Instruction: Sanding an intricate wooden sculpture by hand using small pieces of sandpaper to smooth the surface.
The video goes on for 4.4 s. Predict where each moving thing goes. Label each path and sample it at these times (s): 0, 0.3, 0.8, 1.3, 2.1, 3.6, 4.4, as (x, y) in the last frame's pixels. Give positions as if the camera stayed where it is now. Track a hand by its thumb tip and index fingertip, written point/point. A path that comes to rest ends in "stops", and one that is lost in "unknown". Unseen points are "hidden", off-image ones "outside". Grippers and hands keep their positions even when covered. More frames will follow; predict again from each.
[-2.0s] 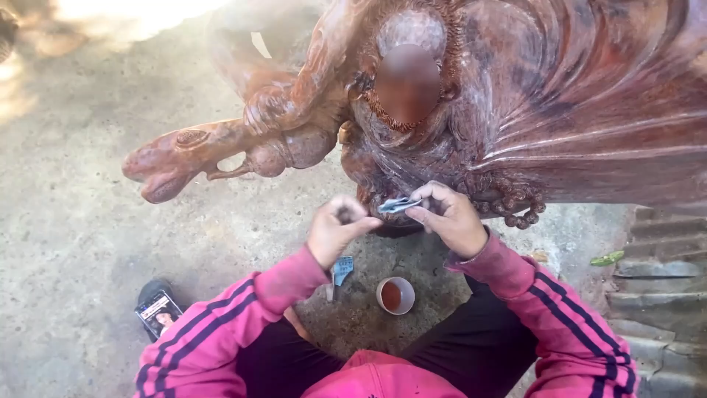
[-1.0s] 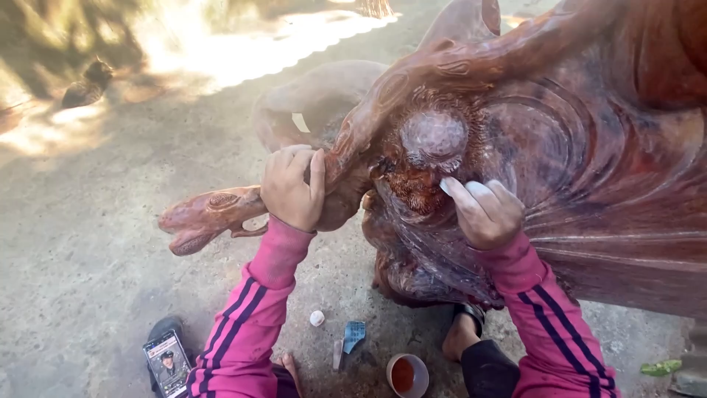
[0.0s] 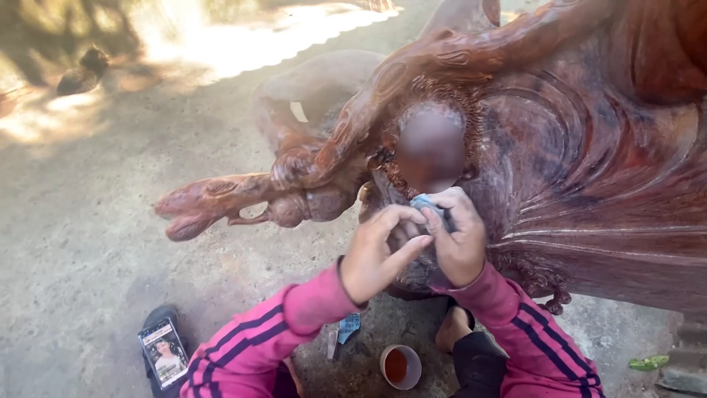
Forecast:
light blue sandpaper piece: (425, 206) (397, 215) (387, 230) (386, 232) (392, 248) (424, 250) (446, 187)
left hand: (429, 242)/(423, 223) (417, 232)/(396, 219) (381, 234)/(373, 220) (375, 236)/(369, 203) (367, 248)/(380, 244) (390, 257)/(409, 243) (318, 140)/(313, 138)
right hand: (426, 207)/(424, 203) (408, 236)/(399, 209) (400, 231)/(397, 207) (400, 233)/(396, 218) (403, 245)/(402, 253) (411, 240)/(408, 214) (443, 172)/(444, 175)

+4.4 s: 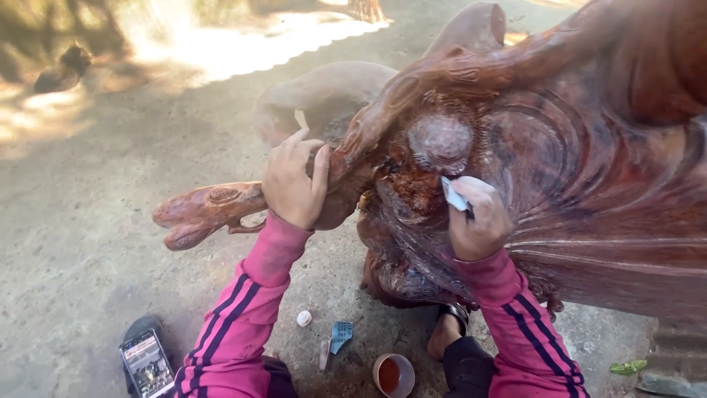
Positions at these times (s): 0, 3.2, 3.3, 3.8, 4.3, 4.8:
light blue sandpaper piece: (454, 196) hidden hidden (474, 196) (466, 201) (480, 206)
left hand: (329, 148)/(323, 146) (380, 146)/(381, 151) (384, 148)/(382, 150) (390, 143)/(356, 119) (384, 146)/(353, 126) (384, 148)/(352, 128)
right hand: (451, 181)/(452, 184) (444, 321)/(453, 291) (445, 323)/(455, 294) (471, 178)/(476, 194) (458, 188)/(458, 199) (475, 185)/(476, 194)

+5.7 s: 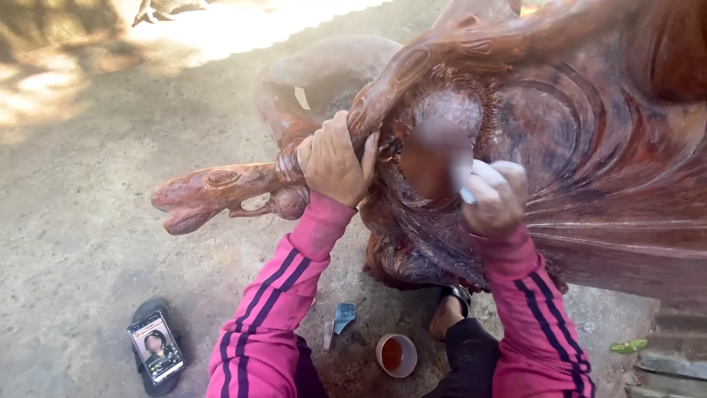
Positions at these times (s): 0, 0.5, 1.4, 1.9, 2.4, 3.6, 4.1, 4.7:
light blue sandpaper piece: (466, 188) (496, 166) (483, 174) (467, 186) (463, 180) hidden hidden hidden
right hand: (462, 168)/(460, 178) (479, 153)/(488, 158) (474, 160)/(480, 156) (467, 162)/(460, 166) (467, 170)/(458, 168) (450, 300)/(458, 272) (452, 304)/(463, 274) (460, 308)/(468, 278)

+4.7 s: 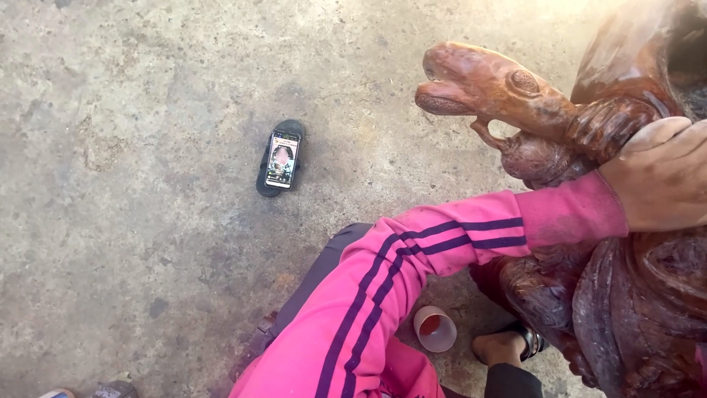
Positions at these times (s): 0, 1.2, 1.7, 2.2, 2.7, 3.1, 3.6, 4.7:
right hand: (491, 348)/(520, 333) outside outside outside outside outside outside outside

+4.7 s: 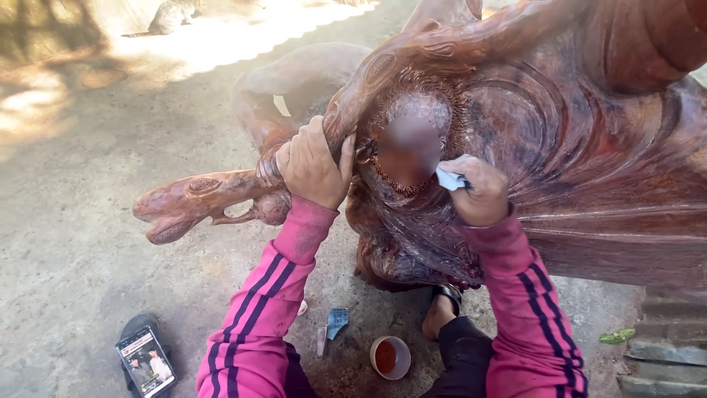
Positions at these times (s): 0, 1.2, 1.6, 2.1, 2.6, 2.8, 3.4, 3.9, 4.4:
light blue sandpaper piece: (450, 178) (462, 165) (453, 163) (479, 144) (465, 151) (464, 144) (471, 156) (465, 148) (463, 156)
right hand: (437, 167)/(439, 166) (451, 155)/(455, 156) (452, 152)/(451, 154) (470, 135)/(473, 131) (462, 144)/(458, 138) (460, 142)/(456, 137) (457, 150)/(456, 149) (453, 140)/(453, 138) (458, 147)/(456, 143)

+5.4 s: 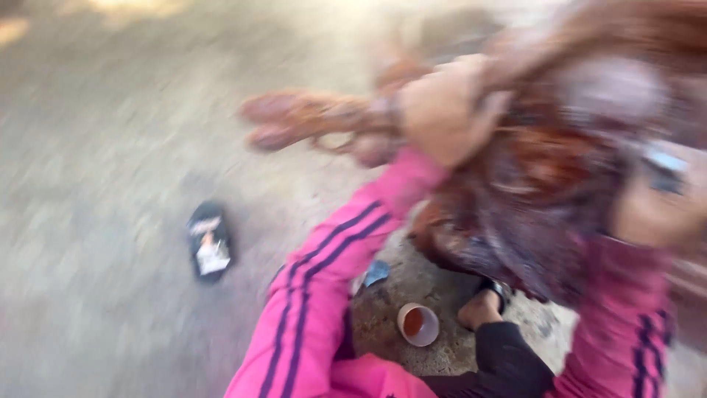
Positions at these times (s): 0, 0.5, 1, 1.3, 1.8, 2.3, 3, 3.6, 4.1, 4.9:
light blue sandpaper piece: (665, 166) hidden hidden hidden (671, 195) (657, 209) (652, 181) (664, 173) (657, 192) (666, 188)
right hand: (640, 154)/(635, 176) (475, 291)/(494, 263) (477, 300)/(494, 275) (494, 281)/(514, 259) (668, 178)/(676, 171) (649, 175)/(648, 184) (647, 157)/(650, 165) (654, 156)/(657, 165) (651, 166)/(655, 174) (655, 160)/(659, 168)

